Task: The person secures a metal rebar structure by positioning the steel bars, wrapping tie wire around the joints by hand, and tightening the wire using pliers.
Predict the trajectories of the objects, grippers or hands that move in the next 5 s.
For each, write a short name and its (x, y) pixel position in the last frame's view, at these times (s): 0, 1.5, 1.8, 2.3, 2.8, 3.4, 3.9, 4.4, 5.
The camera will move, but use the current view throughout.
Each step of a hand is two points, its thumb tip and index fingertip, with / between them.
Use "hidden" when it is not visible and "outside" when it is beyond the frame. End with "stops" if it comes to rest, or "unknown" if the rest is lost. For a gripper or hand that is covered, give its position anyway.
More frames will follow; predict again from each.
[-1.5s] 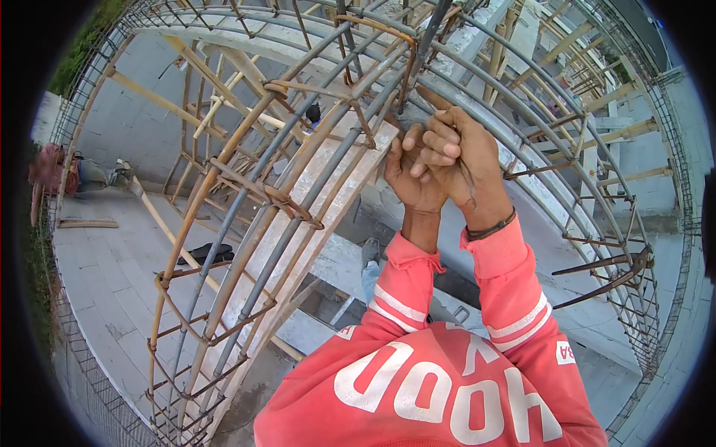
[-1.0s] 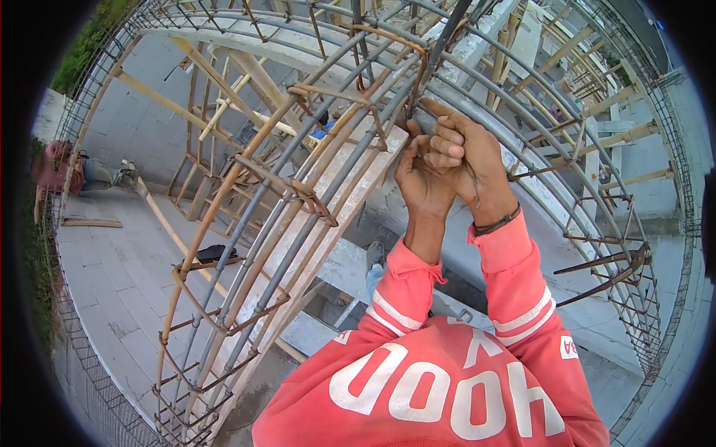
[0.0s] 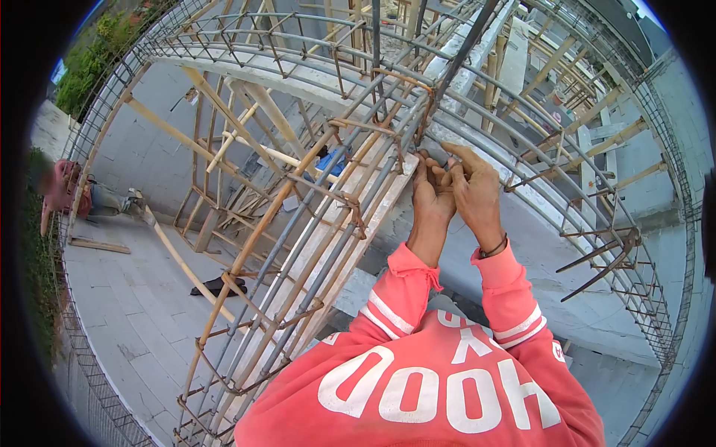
left hand: (415, 156)/(419, 152) (430, 149)/(436, 152) (430, 144)/(437, 157) (427, 144)/(432, 160) (423, 145)/(434, 158) (435, 166)/(442, 170) (442, 182)/(434, 177) (443, 183)/(445, 179) (422, 157)/(432, 146)
right hand: (453, 161)/(445, 147) (439, 168)/(437, 153) (436, 177)/(436, 166) (453, 162)/(445, 145) (443, 154)/(438, 144) (444, 158)/(442, 146) (437, 159)/(435, 147) (440, 156)/(440, 150) (437, 167)/(437, 155)

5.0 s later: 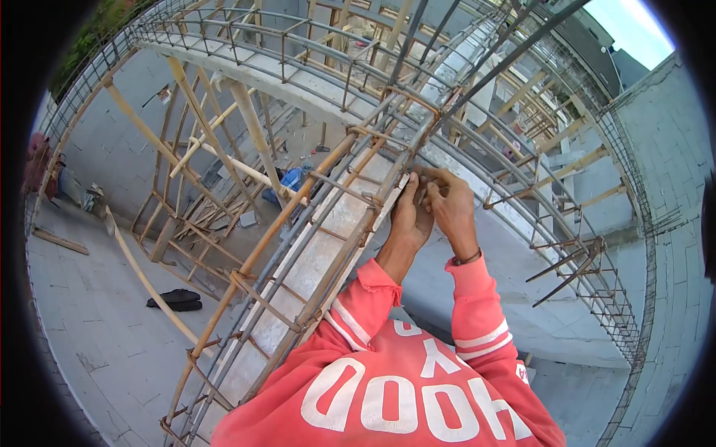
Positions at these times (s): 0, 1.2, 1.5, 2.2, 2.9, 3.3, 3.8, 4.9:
metal tie-wire pliers: (572, 267) (572, 267) (572, 267) (572, 267) (572, 267) (572, 267) (578, 270) (509, 251)
left hand: (412, 174)/(420, 165) (409, 176)/(417, 168) (408, 170)/(418, 164) (415, 160)/(427, 164) (418, 161)/(430, 168) (415, 163)/(426, 174) (417, 160)/(427, 159) (420, 176)/(422, 181)
right hand: (427, 183)/(427, 172) (430, 167)/(428, 153) (436, 165)/(431, 154) (432, 183)/(429, 173) (438, 199)/(434, 193) (467, 184)/(466, 180) (570, 266)/(578, 271) (507, 273)/(503, 271)

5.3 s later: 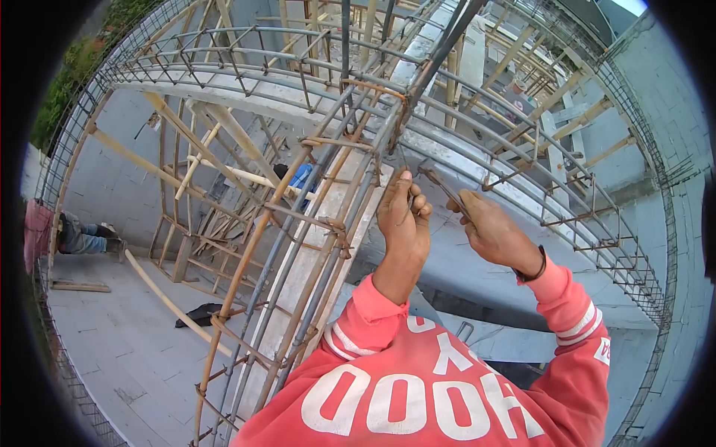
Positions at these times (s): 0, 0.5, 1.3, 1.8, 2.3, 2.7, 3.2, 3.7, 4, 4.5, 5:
metal tie-wire pliers: (456, 202) (449, 187) (432, 219) (441, 197) (436, 219) (444, 206) (441, 204) (429, 225) (433, 206) (441, 203) (445, 198)
left hand: (403, 173)/(406, 169) (400, 175)/(401, 170) (398, 173)/(413, 178) (407, 171)/(427, 161) (388, 178)/(411, 182) (396, 176)/(417, 200) (425, 171)/(438, 174) (409, 165)/(429, 174) (421, 168)/(431, 174) (420, 160)/(429, 172) (423, 160)/(433, 170)
right hand: (477, 222)/(457, 205) (469, 204)/(454, 192) (417, 229)/(426, 216) (451, 225)/(466, 218) (437, 243)/(434, 245) (459, 236)/(470, 217) (453, 241)/(458, 215) (436, 237)/(414, 242) (436, 248)/(427, 232) (463, 231)/(439, 218) (461, 214)/(456, 201)

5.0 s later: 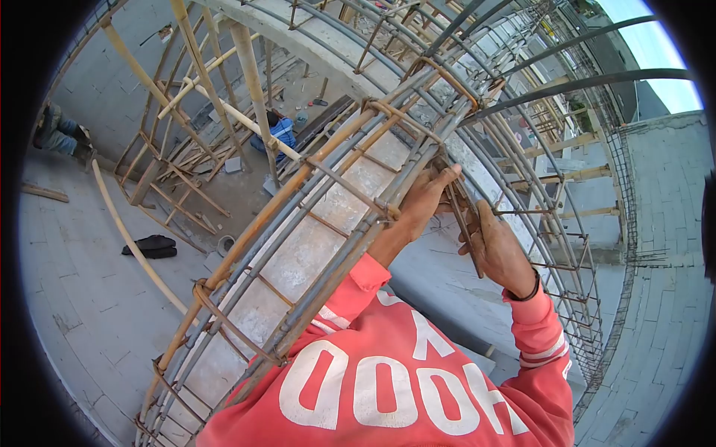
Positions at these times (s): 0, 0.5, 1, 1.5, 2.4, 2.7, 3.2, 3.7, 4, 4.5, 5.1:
metal tie-wire pliers: (461, 209) (482, 191) (446, 221) (430, 198) (451, 206) (454, 212) (487, 187) (456, 214) (456, 211) (453, 217) (454, 219)
left hand: (456, 166)/(458, 178) (453, 154)/(480, 172) (461, 178)/(465, 186) (452, 184)/(442, 185) (459, 183)/(456, 187) (460, 180)/(461, 190) (460, 168)/(489, 175) (466, 186)/(473, 194) (466, 181)/(473, 189) (459, 161)/(461, 182) (462, 160)/(455, 183)
right hand: (473, 231)/(471, 217) (496, 229)/(502, 173) (435, 250)/(437, 235) (414, 215)/(422, 212) (451, 244)/(468, 204) (462, 243)/(473, 212) (501, 229)/(517, 193) (464, 229)/(445, 244) (469, 227)/(450, 244) (455, 229)/(446, 249) (456, 248)/(453, 246)

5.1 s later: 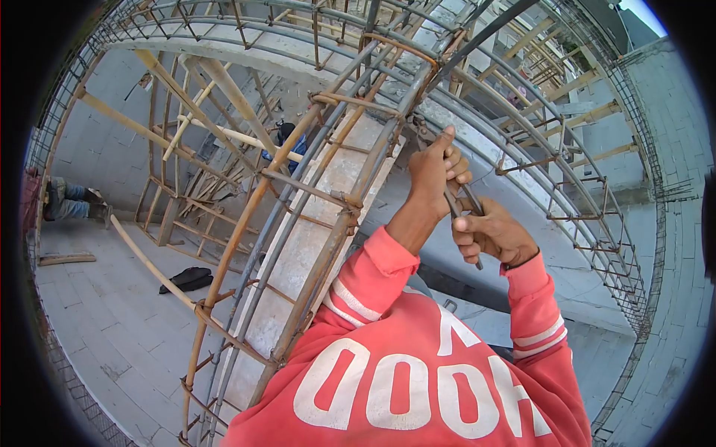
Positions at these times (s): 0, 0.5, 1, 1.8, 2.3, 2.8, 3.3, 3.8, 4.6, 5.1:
metal tie-wire pliers: (452, 190) (437, 184) (424, 173) (430, 183) (436, 188) (432, 197) (440, 189) (432, 187) (470, 258) (495, 280)
thin tie wire: (415, 122) (411, 122) (406, 122) (413, 121) (414, 123) (411, 121) (417, 122) (436, 172) (453, 234) (466, 252)
left hand: (447, 126)/(444, 151) (448, 143)/(441, 158) (440, 156)/(436, 170) (446, 147)/(436, 171) (439, 142)/(445, 163) (436, 138)/(428, 164) (444, 138)/(446, 147) (438, 140)/(440, 149) (460, 242)/(451, 237) (467, 259)/(468, 257)
right hand: (458, 220)/(458, 218) (443, 224)/(454, 208) (418, 201)/(426, 202) (411, 248)/(412, 239) (441, 234)/(423, 235) (423, 255)/(423, 233) (436, 238)/(444, 222) (432, 226)/(415, 229) (481, 281)/(460, 280) (514, 302)/(481, 286)

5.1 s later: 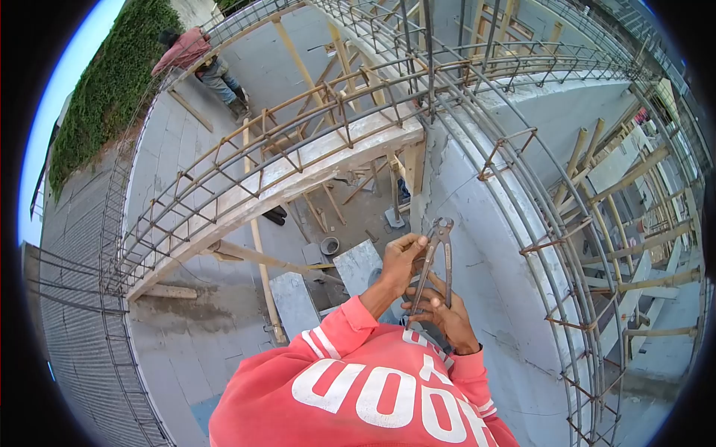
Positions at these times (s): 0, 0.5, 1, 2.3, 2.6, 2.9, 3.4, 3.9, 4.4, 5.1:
metal tie-wire pliers: (434, 268) (455, 246) (396, 264) (329, 258) (357, 237) (358, 236) (360, 228) (389, 227) (362, 237) (600, 369)
thin tie wire: (428, 235) (372, 263) hidden hidden hidden hidden hidden hidden hidden hidden
left hand: (425, 238)/(429, 243) (366, 267)/(361, 271) (204, 189)/(210, 187) (199, 162)/(204, 167) (202, 161)/(210, 166) (202, 159)/(208, 165) (202, 160)/(210, 167) (202, 161)/(209, 168) (208, 165)/(214, 171) (211, 170)/(214, 172)
right hand: (434, 295)/(424, 275) (441, 276)/(437, 259) (380, 278)/(379, 278) (320, 265)/(324, 271) (350, 249)/(356, 251) (347, 244)/(354, 245) (347, 230)/(353, 231) (377, 224)/(379, 234) (353, 239)/(362, 244) (634, 364)/(629, 346)

